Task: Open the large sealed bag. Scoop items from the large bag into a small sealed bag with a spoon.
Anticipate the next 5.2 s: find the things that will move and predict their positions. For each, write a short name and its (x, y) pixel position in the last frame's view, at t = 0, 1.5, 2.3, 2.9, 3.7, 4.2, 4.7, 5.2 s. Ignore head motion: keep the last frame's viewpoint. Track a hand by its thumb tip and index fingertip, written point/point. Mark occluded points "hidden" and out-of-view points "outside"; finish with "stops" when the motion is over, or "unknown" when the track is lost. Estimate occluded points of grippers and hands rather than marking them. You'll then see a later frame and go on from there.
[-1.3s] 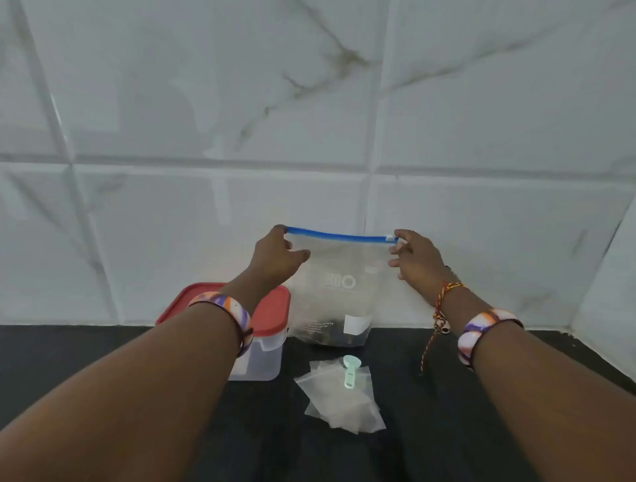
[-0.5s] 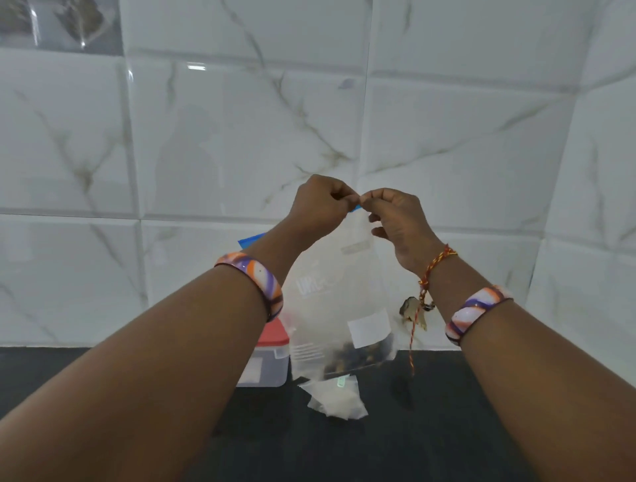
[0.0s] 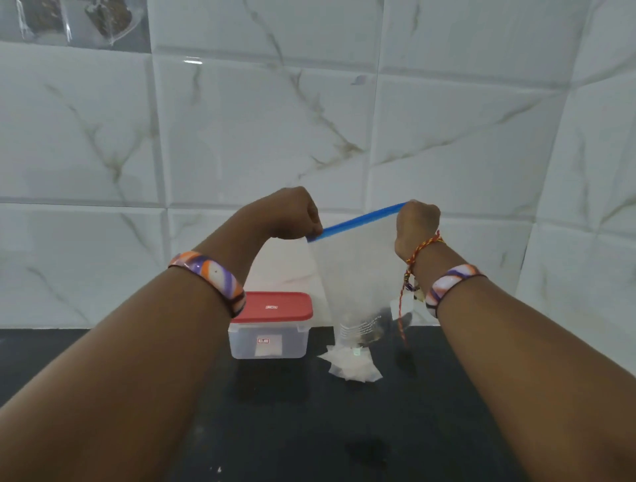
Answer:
large clear zip bag with blue seal: (360, 276) (347, 343) (327, 326) (324, 339) (322, 421) (323, 431) (287, 380) (255, 384)
left hand: (315, 232)/(316, 241) (314, 256)/(311, 262) (323, 313)/(327, 307) (291, 298)/(314, 306) (315, 372)/(318, 373) (325, 389)/(300, 391) (265, 393)/(264, 375) (253, 412)/(223, 381)
right hand: (391, 198)/(378, 201) (342, 260)/(334, 262) (365, 286)/(356, 285) (352, 304)/(344, 300) (335, 384)/(321, 370) (332, 382)/(347, 381) (296, 347)/(300, 335) (269, 387)/(263, 361)

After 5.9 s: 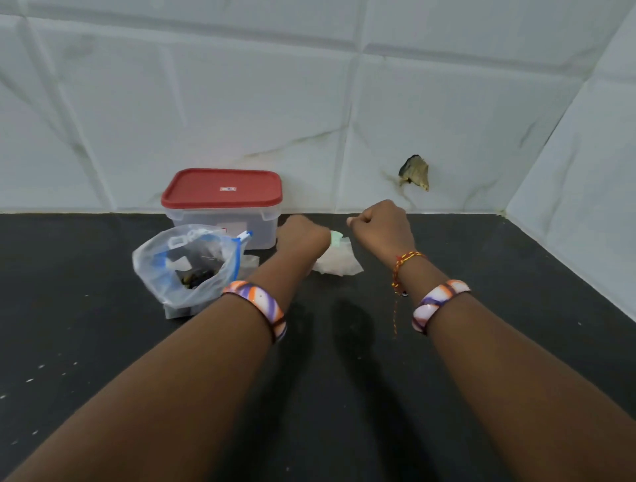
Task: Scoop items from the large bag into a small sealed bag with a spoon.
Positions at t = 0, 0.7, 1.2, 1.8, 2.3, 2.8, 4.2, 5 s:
mint green measuring spoon: (337, 238) (342, 209) (391, 178) (292, 209) (299, 210) (315, 189) (260, 205) (191, 263)
small clear zip pouch: (337, 256) (326, 231) (311, 218) (253, 274) (245, 264) (262, 256) (219, 286) (126, 307)
left hand: (318, 238)/(310, 237) (309, 232)/(308, 232) (312, 215)/(310, 228) (275, 249)/(281, 262) (295, 259)/(293, 269) (322, 317)/(283, 210) (256, 281)/(252, 236) (190, 275)/(160, 264)
right hand: (350, 217)/(359, 236) (358, 218)/(353, 223) (377, 215)/(374, 202) (281, 229)/(295, 260) (296, 235)/(302, 260) (304, 234)/(318, 250) (267, 248)/(268, 257) (197, 242)/(199, 238)

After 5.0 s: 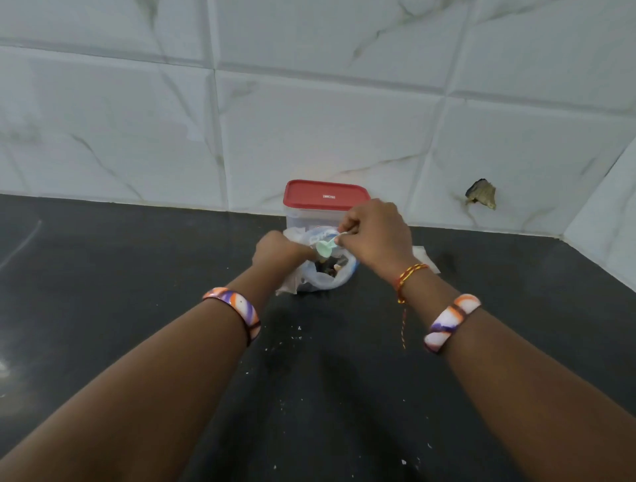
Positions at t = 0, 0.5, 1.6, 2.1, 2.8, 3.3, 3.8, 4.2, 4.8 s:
large clear zip bag with blue seal: (324, 262) (340, 261) (343, 277) (349, 283) (349, 283) (324, 273) (363, 268) (351, 268) (360, 310)
mint green measuring spoon: (332, 244) hidden (362, 281) (360, 289) (374, 258) (370, 265) (367, 272) (364, 276) (370, 284)
small clear zip pouch: (292, 268) (315, 229) (308, 269) (329, 296) (296, 260) (308, 293) (361, 240) (323, 265) (307, 293)
left hand: (319, 256)/(290, 248) (343, 236)/(323, 219) (336, 271)/(305, 243) (359, 320)/(325, 268) (323, 253)/(289, 233) (316, 277)/(299, 265) (388, 248)/(365, 229) (352, 253)/(324, 232) (335, 303)/(309, 266)
right hand: (339, 229)/(338, 226) (356, 261)/(359, 259) (384, 284)/(388, 287) (389, 287)/(392, 288) (408, 259)/(410, 263) (335, 274)/(340, 267) (381, 280)/(384, 281) (386, 281)/(384, 279) (397, 289)/(393, 290)

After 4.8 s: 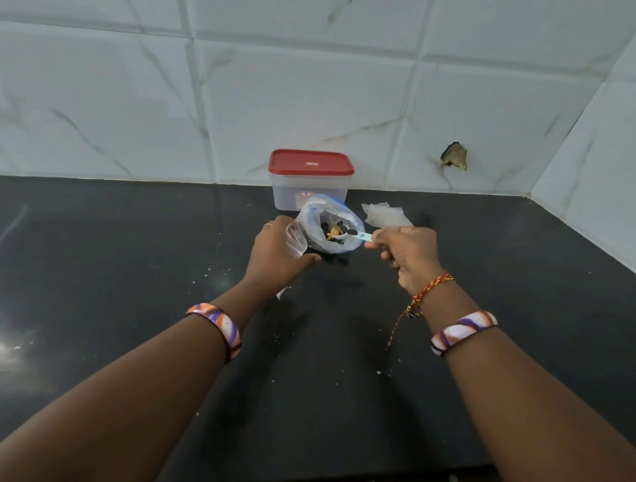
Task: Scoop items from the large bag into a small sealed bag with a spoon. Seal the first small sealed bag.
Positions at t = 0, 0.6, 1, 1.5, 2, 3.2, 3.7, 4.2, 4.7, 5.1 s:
large clear zip bag with blue seal: (331, 225) (331, 225) (331, 225) (320, 222) (342, 210) (311, 222) stops
mint green measuring spoon: (350, 236) (301, 231) (324, 211) (335, 239) hidden (351, 222) (305, 209) (330, 215) (318, 231) (309, 243)
small clear zip pouch: (294, 246) (296, 255) (288, 236) (309, 251) (350, 186) (292, 225) (292, 226) (280, 233) (275, 251) (320, 292)
left hand: (319, 254)/(295, 224) (326, 251)/(296, 221) (313, 224)/(282, 205) (311, 231)/(290, 221) (370, 190)/(351, 171) (318, 224)/(294, 197) (317, 233)/(293, 204) (304, 219)/(281, 196) (281, 226)/(286, 224) (322, 273)/(327, 268)
right hand: (374, 239)/(371, 239) (328, 225)/(319, 220) (355, 211)/(346, 210) (341, 221)/(338, 225) (367, 231)/(365, 231) (374, 228)/(371, 227) (328, 206)/(321, 203) (349, 207)/(351, 206) (325, 214)/(334, 220) (330, 269)/(332, 273)

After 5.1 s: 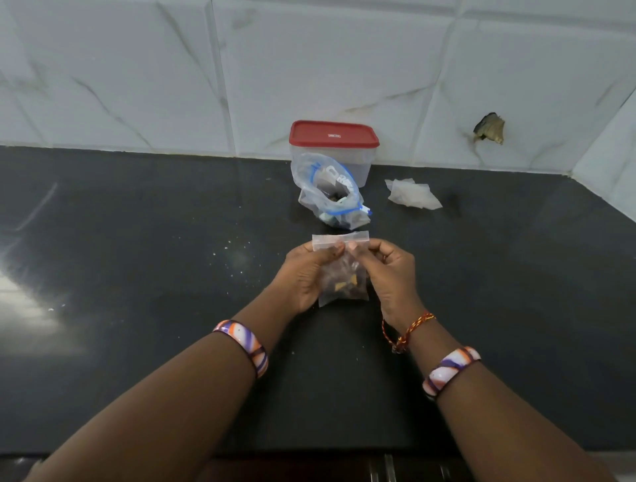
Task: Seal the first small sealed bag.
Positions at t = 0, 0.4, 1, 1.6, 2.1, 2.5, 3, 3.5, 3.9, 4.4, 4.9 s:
small clear zip pouch: (342, 268) (357, 289) (358, 290) (359, 297) (362, 289) (360, 289) (360, 287) (367, 278) (402, 212) (401, 155) (367, 169)
left hand: (344, 249)/(349, 244) (354, 267)/(356, 261) (345, 259)/(358, 264) (355, 269)/(361, 267) (346, 257)/(361, 262) (356, 266)/(359, 261) (346, 259)/(360, 262) (361, 256)/(364, 255) (397, 187)/(394, 195) (386, 157)/(378, 144) (380, 193)/(377, 186)
right hand: (353, 244)/(355, 249) (363, 264)/(364, 260) (366, 263)/(366, 264) (360, 270)/(358, 265) (372, 260)/(371, 265) (364, 265)/(362, 261) (371, 260)/(364, 264) (381, 252)/(375, 255) (407, 218)/(408, 214) (407, 170)/(402, 170) (382, 178)/(373, 172)

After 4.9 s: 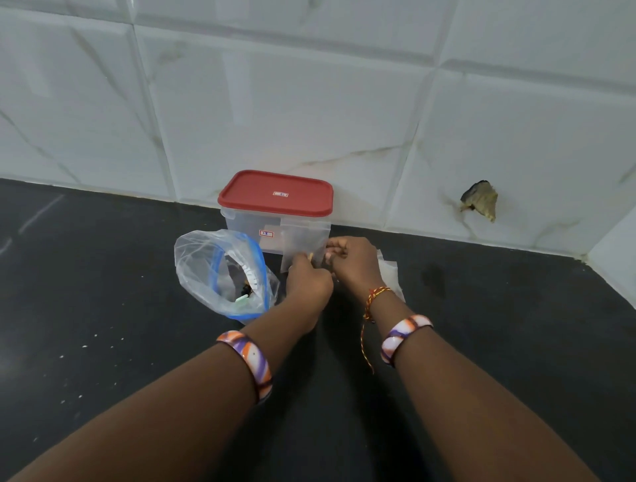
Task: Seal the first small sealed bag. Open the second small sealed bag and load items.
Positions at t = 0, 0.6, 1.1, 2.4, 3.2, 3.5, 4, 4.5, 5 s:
large clear zip bag with blue seal: (229, 275) (229, 275) (229, 275) (229, 275) (229, 275) (229, 275) (229, 275) (232, 277) (235, 289)
mint green measuring spoon: (242, 297) (242, 297) hidden hidden hidden hidden hidden hidden (263, 306)
small clear zip pouch: hidden (362, 276) (342, 254) (228, 279) (185, 297) (171, 300) (146, 234) (198, 294) (205, 279)
left hand: (320, 276)/(321, 264) (339, 259)/(345, 270) (317, 256)/(314, 257) (247, 344)/(241, 226) (168, 374)/(228, 278) (173, 340)/(198, 294) (176, 264)/(159, 230) (223, 282)/(202, 260) (219, 304)/(206, 275)
right hand: (331, 252)/(323, 242) (387, 267)/(383, 246) (384, 293)/(357, 250) (261, 273)/(245, 316) (184, 311)/(183, 309) (169, 337)/(160, 338) (234, 280)/(241, 294) (226, 286)/(252, 280) (248, 300)/(260, 289)

